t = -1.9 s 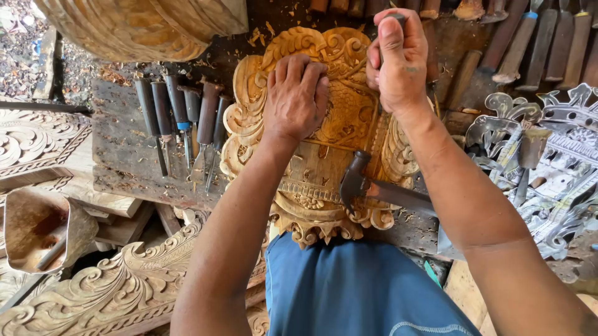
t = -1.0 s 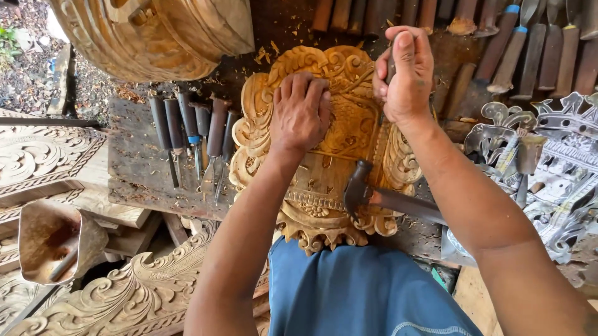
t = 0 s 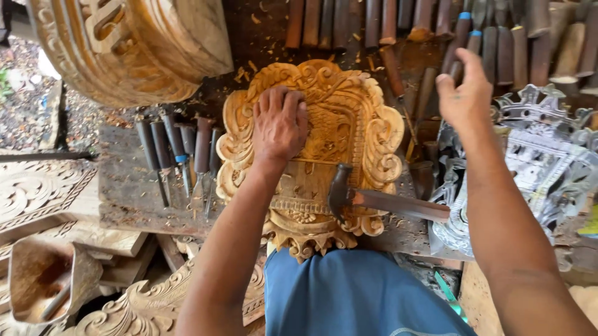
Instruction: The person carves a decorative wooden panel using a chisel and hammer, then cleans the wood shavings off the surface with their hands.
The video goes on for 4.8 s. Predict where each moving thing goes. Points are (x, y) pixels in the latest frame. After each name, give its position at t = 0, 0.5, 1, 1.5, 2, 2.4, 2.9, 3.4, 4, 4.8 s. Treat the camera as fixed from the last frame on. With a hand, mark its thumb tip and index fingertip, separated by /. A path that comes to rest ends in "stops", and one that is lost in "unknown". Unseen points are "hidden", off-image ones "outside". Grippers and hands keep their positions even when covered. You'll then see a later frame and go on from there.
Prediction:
thin chisel with short dark handle: (454, 73) (432, 92) stops
chisel with long brown wooden handle: (422, 103) (422, 103) (405, 66) (342, 69) (330, 78) (307, 107) (330, 82) (333, 79) (329, 74) (500, 109)
left hand: (302, 106)/(300, 97) (302, 105)/(298, 95) (303, 104)/(300, 94) (302, 105)/(299, 96) (301, 105)/(298, 95) (301, 115)/(296, 89) (302, 108)/(298, 97) (301, 106)/(298, 95) (301, 104)/(297, 90) (356, 211)/(371, 189)
right hand: (443, 75)/(460, 49) (411, 109)/(422, 67) (420, 55)/(403, 38) (346, 48)/(324, 44) (335, 66)/(311, 60) (309, 103)/(286, 103) (331, 66)/(310, 59) (340, 65)/(316, 55) (337, 65)/(312, 69) (522, 92)/(499, 94)

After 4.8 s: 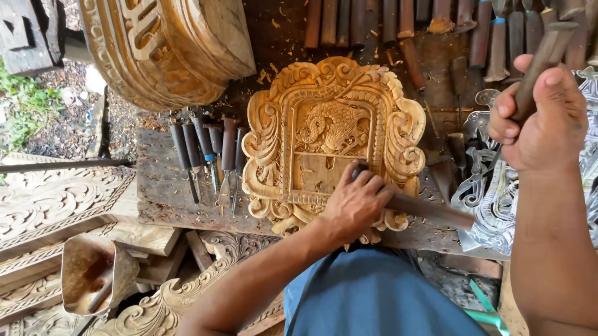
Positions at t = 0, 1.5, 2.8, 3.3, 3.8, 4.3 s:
claw hammer with brown handle: (400, 201) (283, 139) stops
chisel with long brown wooden handle: (528, 93) (413, 64) (411, 67) (407, 68) (404, 74) (383, 76)
left hand: (378, 207)/(394, 185) (341, 209)/(340, 202) (342, 207)/(340, 199) (341, 207)/(340, 200) (335, 183)/(334, 179) (320, 208)/(319, 203)
right hand: (552, 74)/(527, 79) (447, 37)/(409, 34) (439, 55)/(403, 44) (443, 26)/(404, 35) (429, 38)/(409, 45) (394, 45)/(375, 35)

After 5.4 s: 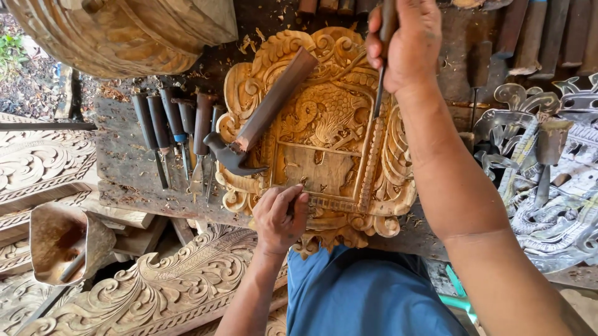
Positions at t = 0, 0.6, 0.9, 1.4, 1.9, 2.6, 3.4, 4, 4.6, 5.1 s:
chisel with long brown wooden handle: (386, 45) (373, 44) (361, 53) (344, 69) (372, 51) (369, 54) (366, 39) (350, 52) (403, 47) (430, 71)
right hand: outside/(390, 10) outside/(368, 10) (369, 13)/(348, 10) (336, 42)/(306, 35) (387, 6)/outside (384, 5)/outside outside (353, 21)/outside (423, 19)/(403, 23) (469, 46)/(428, 62)

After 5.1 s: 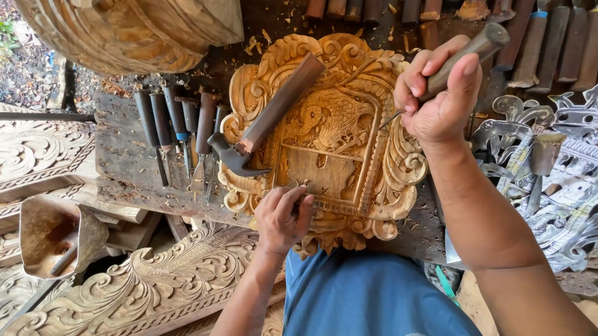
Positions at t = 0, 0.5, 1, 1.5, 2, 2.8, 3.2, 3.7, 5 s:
chisel with long brown wooden handle: (435, 84) (433, 110) (389, 56) (380, 57) (357, 69) (374, 65) (352, 87) (366, 66) (357, 79)
right hand: (475, 62)/(434, 74) (433, 118)/(411, 112) outside/(390, 9) (395, 18)/(372, 30) (352, 27)/(334, 56) (376, 32)/(366, 25) (334, 83)/(321, 80) (370, 40)/(355, 27) (356, 74)/(335, 54)

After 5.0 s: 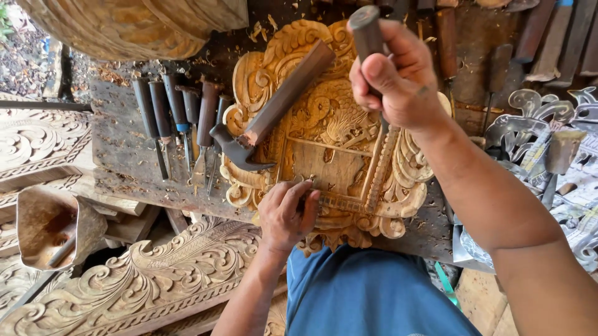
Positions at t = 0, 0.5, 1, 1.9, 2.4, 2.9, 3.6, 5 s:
chisel with long brown wooden handle: (375, 71) (371, 75) (380, 87) (332, 161) (365, 90) (348, 118) (376, 73) (352, 236)
left hand: (314, 188)/(308, 181) (313, 188)/(307, 181) (315, 193)/(310, 185) (315, 191)/(310, 183) (316, 192)/(310, 182) (317, 191)/(309, 182) (315, 192)/(309, 185) (360, 245)/(386, 228)
right hand: (375, 65)/(352, 41) (373, 73)/(354, 47) (382, 88)/(358, 63) (339, 139)/(314, 118) (365, 90)/(343, 46) (336, 136)/(316, 116) (381, 53)/(366, 44) (355, 256)/(362, 223)

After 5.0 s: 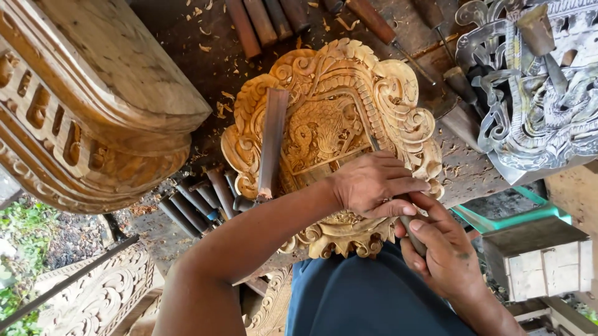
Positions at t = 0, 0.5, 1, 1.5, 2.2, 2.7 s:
chisel with long brown wooden handle: (402, 210) (400, 205) (379, 210) (383, 220) (361, 216) (460, 211)
left hand: (412, 214)/(424, 185) (412, 208)/(425, 184) (395, 200)/(411, 192) (409, 214)/(416, 202) (392, 194)/(392, 199) (457, 200)/(460, 178)
right hand: (417, 225)/(404, 193) (412, 222)/(399, 195) (389, 226)/(388, 193) (392, 232)/(386, 213) (362, 218)/(365, 196) (472, 226)/(454, 206)

